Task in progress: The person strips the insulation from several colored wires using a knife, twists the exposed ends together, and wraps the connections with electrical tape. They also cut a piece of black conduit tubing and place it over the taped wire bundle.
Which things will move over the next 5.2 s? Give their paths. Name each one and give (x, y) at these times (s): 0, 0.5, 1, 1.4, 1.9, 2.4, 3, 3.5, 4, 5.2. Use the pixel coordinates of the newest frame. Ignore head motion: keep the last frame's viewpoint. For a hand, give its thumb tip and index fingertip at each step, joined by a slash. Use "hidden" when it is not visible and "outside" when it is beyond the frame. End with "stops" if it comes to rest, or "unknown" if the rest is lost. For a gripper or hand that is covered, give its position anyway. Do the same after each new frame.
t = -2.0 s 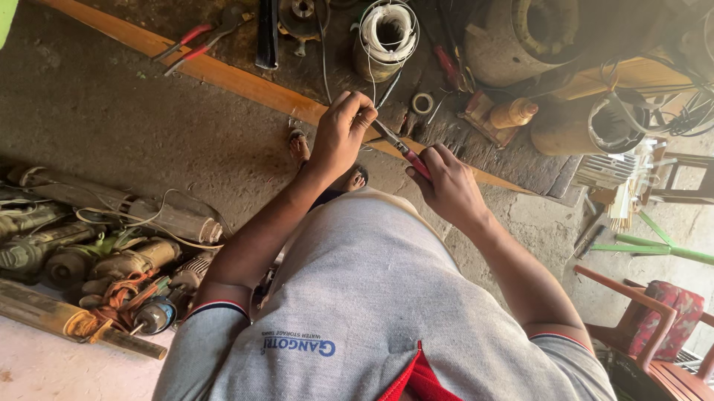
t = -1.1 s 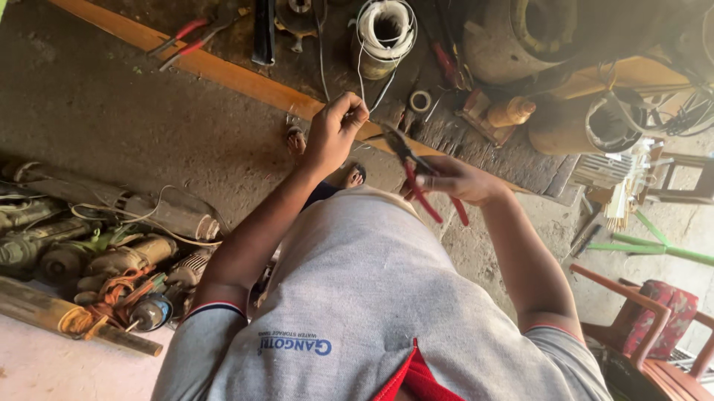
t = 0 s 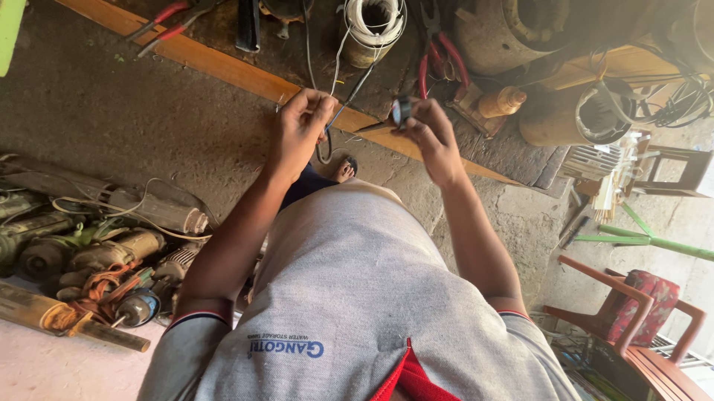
roll of black electrical tape: (402, 111) (359, 83) (316, 77) (301, 66) (299, 70) (310, 59) (303, 48) (308, 36) (323, 65) (325, 64)
cable with colored wires: (328, 125) (334, 125) (306, 110) (304, 107) (302, 104) (305, 106) (308, 102) stops
left hand: (330, 103)/(335, 106) (330, 122)/(327, 118) (301, 82)/(299, 84) (298, 78)/(291, 57) (302, 78)/(303, 74) (300, 66)/(295, 70) (305, 67)/(301, 84) (312, 70)/(310, 81) (304, 66)/(306, 69) (311, 59)/(307, 65)
right hand: (410, 123)/(407, 114) (385, 88)/(367, 90) (323, 90)/(324, 89) (313, 87)/(318, 85) (325, 99)/(317, 83) (324, 76)/(334, 47) (325, 77)/(327, 59) (331, 59)/(341, 45) (342, 56)/(355, 50) (337, 73)/(347, 63)

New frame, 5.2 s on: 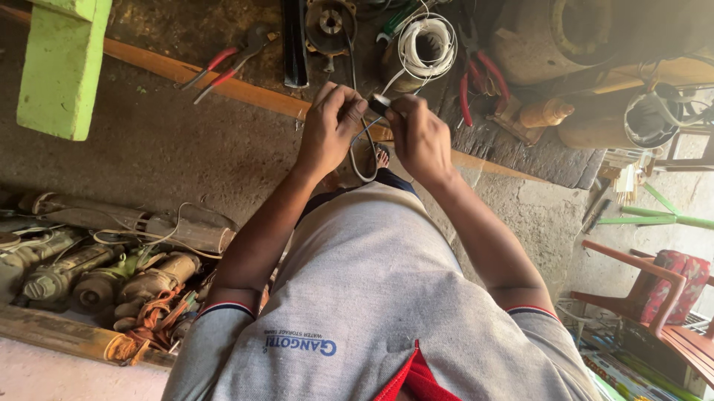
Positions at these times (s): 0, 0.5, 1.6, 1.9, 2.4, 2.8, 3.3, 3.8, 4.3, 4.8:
roll of black electrical tape: (380, 106) (377, 87) (392, 119) (394, 204) (429, 101) stops
cable with colored wires: (361, 136) (360, 137) (376, 143) (356, 136) (374, 133) (370, 143) (363, 150) (358, 140) stops
rolled black insulation sheet: (295, 43) (295, 43) (295, 43) (295, 43) (295, 43) (295, 43) (295, 43) (295, 43) (295, 43) (309, 19)
left hand: (365, 101)/(359, 104) (366, 97)/(365, 110) (386, 100)/(387, 106) (372, 81)/(372, 100) (375, 121)/(370, 113) (374, 124)/(371, 113) (359, 139)/(360, 128) (302, 93)/(303, 92) (308, 95)/(309, 93) (325, 48)/(306, 27)
right hand: (391, 111)/(402, 102) (390, 106)/(396, 89) (412, 120)/(392, 120) (419, 210)/(398, 209) (423, 110)/(429, 97) (384, 120)/(378, 103) (384, 134)/(379, 120) (460, 121)/(466, 113) (490, 94)/(498, 71) (496, 82)/(507, 79)

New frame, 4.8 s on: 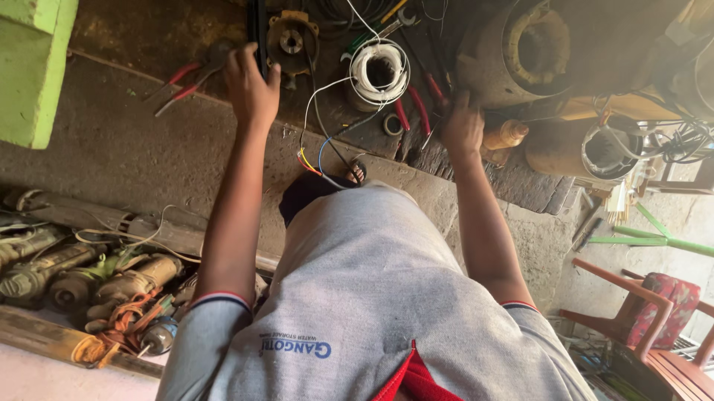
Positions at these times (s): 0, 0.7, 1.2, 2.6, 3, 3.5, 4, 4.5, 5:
rolled black insulation sheet: (259, 39) (254, 40) outside outside outside outside outside outside outside
brass-handled scissors: hidden (393, 126) (281, 95) (274, 74) (263, 75) (273, 80) (271, 73) stops
left hand: (274, 67)/(253, 48) (237, 32)/(231, 14) outside outside outside outside outside outside outside
right hand: (448, 100)/(460, 97) (369, 180)/(369, 171) (274, 144)/(281, 130) (249, 118)/(268, 121) (247, 120)/(265, 120) (252, 119)/(266, 124) (251, 106)/(263, 113) (249, 111)/(260, 111) (254, 113)/(270, 121)

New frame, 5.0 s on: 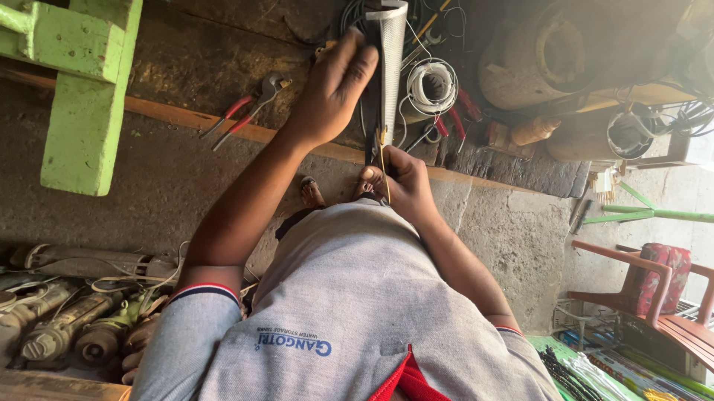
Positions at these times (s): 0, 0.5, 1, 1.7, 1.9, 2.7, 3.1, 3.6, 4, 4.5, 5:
rolled black insulation sheet: (388, 69) (419, 104) (304, 61) (336, 63) (336, 63) (336, 63) (336, 63) (336, 63) (336, 63) (336, 63) hidden
brass-handled scissors: (380, 134) (393, 130) (404, 136) (365, 136) (363, 132) (360, 131) (356, 128) (347, 112) (329, 91) (320, 101) (320, 101)
narrow black insulation strip: hidden hidden hidden (355, 64) (348, 69) (347, 78) (344, 76) (324, 65) (263, 64) (302, 155) (419, 206)
left hand: (371, 55)/(369, 68) (389, 84)/(385, 90) (262, 4)/outside (324, 71)/(325, 71) (327, 78)/(328, 76) (316, 82)/(316, 83) (314, 84)/(314, 79) (298, 69)/(298, 71) (273, 62)/(264, 53) (307, 164)/(304, 159) (396, 211)/(396, 204)
right hand: (364, 171)/(371, 175) (376, 164)/(370, 164) (391, 171)/(387, 176) (363, 160)/(353, 179) (355, 158)/(354, 173) (352, 156)/(352, 172) (351, 151)/(349, 169) (343, 133)/(343, 154) (326, 108)/(330, 129) (324, 167)/(318, 152) (446, 210)/(444, 199)

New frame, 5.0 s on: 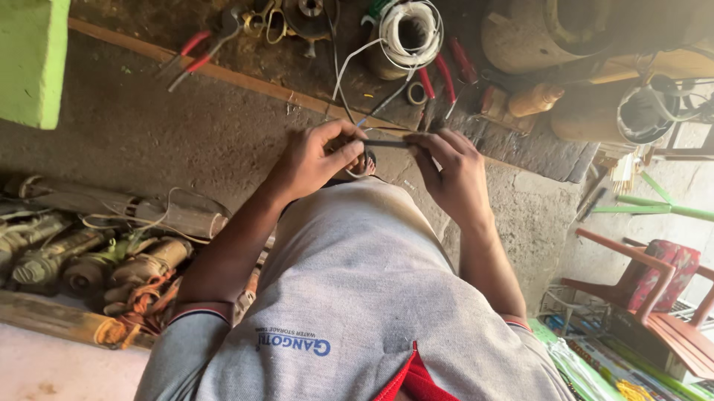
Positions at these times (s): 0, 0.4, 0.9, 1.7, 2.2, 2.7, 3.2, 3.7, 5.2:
cable with colored wires: (359, 125) (359, 125) (359, 125) (336, 142) (339, 141) (379, 148) (378, 167) stops
narrow black insulation strip: (384, 143) (399, 157) (420, 164) (458, 182) (457, 181) (455, 181) (440, 162) (431, 160) (442, 147)
left hand: (359, 146)/(362, 141) (398, 164)/(399, 164) (411, 163)/(413, 166) (396, 63)/(388, 66) (406, 67)/(400, 70) (409, 75)/(404, 76) (435, 162)/(431, 158) (424, 160)/(427, 157) (437, 164)/(426, 155)
right hand: (411, 148)/(409, 135) (407, 175)/(410, 158) (421, 174)/(427, 161) (442, 180)/(447, 173) (438, 180)/(441, 171) (436, 178)/(440, 171) (444, 163)/(447, 153) (433, 165)/(437, 154) (458, 155)/(450, 153)

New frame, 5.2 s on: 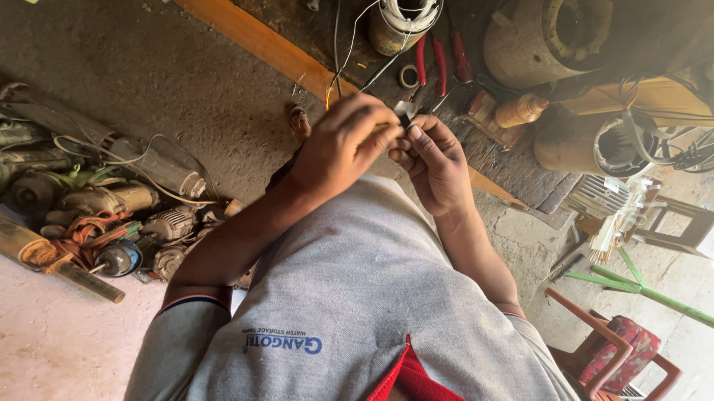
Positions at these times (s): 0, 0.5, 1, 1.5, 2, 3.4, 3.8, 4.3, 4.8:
cable with colored wires: (332, 98) (332, 98) (332, 98) (321, 102) (288, 11) (300, 34) (299, 42) (295, 45) (287, 52)
narrow black insulation strip: (405, 117) (401, 124) (377, 138) (367, 102) hidden (340, 80) (337, 83) (332, 82) (323, 49)
left hand: (395, 130)/(386, 119) (393, 135)/(388, 125) (372, 155)/(368, 143) (339, 110)/(322, 85) (288, 41)/(282, 48) (313, 45)/(311, 40) (319, 50)/(324, 31) (316, 51)/(321, 33) (322, 59)/(320, 54)
right hand: (420, 131)/(413, 128) (407, 141)/(402, 138) (387, 153)/(396, 130) (372, 90)/(369, 86) outside (333, 52)/(334, 48) (335, 52)/(334, 51) (333, 53)/(335, 61) (318, 57)/(318, 50)

